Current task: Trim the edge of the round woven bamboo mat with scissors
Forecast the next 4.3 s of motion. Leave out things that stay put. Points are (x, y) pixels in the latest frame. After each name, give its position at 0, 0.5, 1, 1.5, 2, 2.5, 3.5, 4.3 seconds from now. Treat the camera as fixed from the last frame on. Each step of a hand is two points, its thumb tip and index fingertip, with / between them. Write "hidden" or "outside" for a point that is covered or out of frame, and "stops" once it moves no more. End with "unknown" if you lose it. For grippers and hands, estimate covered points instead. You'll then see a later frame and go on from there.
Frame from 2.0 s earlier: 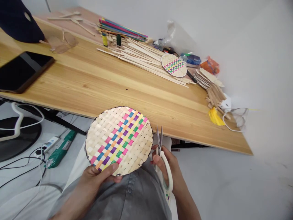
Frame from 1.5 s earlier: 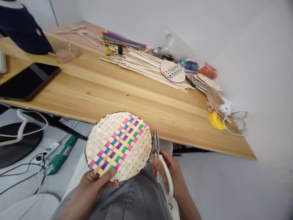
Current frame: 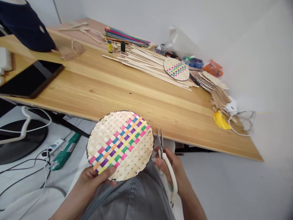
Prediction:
round woven bamboo mat: (120, 145) (120, 147) (117, 146) (117, 143) (116, 144) (120, 151) (122, 155) (122, 165)
white-handled scissors: (163, 156) (161, 157) (156, 157) (155, 158) (156, 158) (159, 155) (160, 156) (166, 152)
left hand: (117, 167)/(114, 169) (115, 169)/(109, 176) (94, 160)/(100, 155) (105, 158)/(106, 149) (107, 160)/(107, 149) (111, 161)/(111, 156) (113, 165)/(112, 159) (108, 167)/(107, 168)
right hand: (154, 158)/(154, 155) (152, 155)/(150, 153) (149, 157)/(146, 156) (147, 158)/(144, 154) (148, 158)/(145, 156) (151, 157)/(151, 160) (152, 155)/(147, 152) (160, 156)/(153, 153)

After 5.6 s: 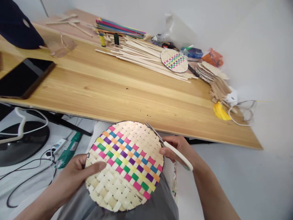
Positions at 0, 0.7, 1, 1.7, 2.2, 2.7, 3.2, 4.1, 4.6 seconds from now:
round woven bamboo mat: (125, 165) (121, 165) (123, 167) (122, 169) (122, 166) (115, 141) (111, 135) (95, 120) (90, 92)
white-handled scissors: (167, 145) (166, 146) (165, 145) (163, 146) (166, 144) (173, 143) (195, 145) (192, 150) (212, 153)
left hand: (111, 166)/(108, 167) (105, 165)/(104, 166) (109, 166)/(106, 169) (105, 166)/(104, 170) (106, 165)/(106, 167) (102, 146)/(104, 146) (98, 142)/(101, 142) (83, 129)/(84, 126) (87, 112)/(96, 110)
right hand: (156, 154)/(164, 155) (157, 159)/(160, 152) (157, 160)/(161, 152) (154, 156)/(164, 156) (156, 158)/(160, 149) (165, 146)/(162, 138) (205, 138)/(185, 142) (194, 136)/(180, 138) (216, 141)/(200, 140)

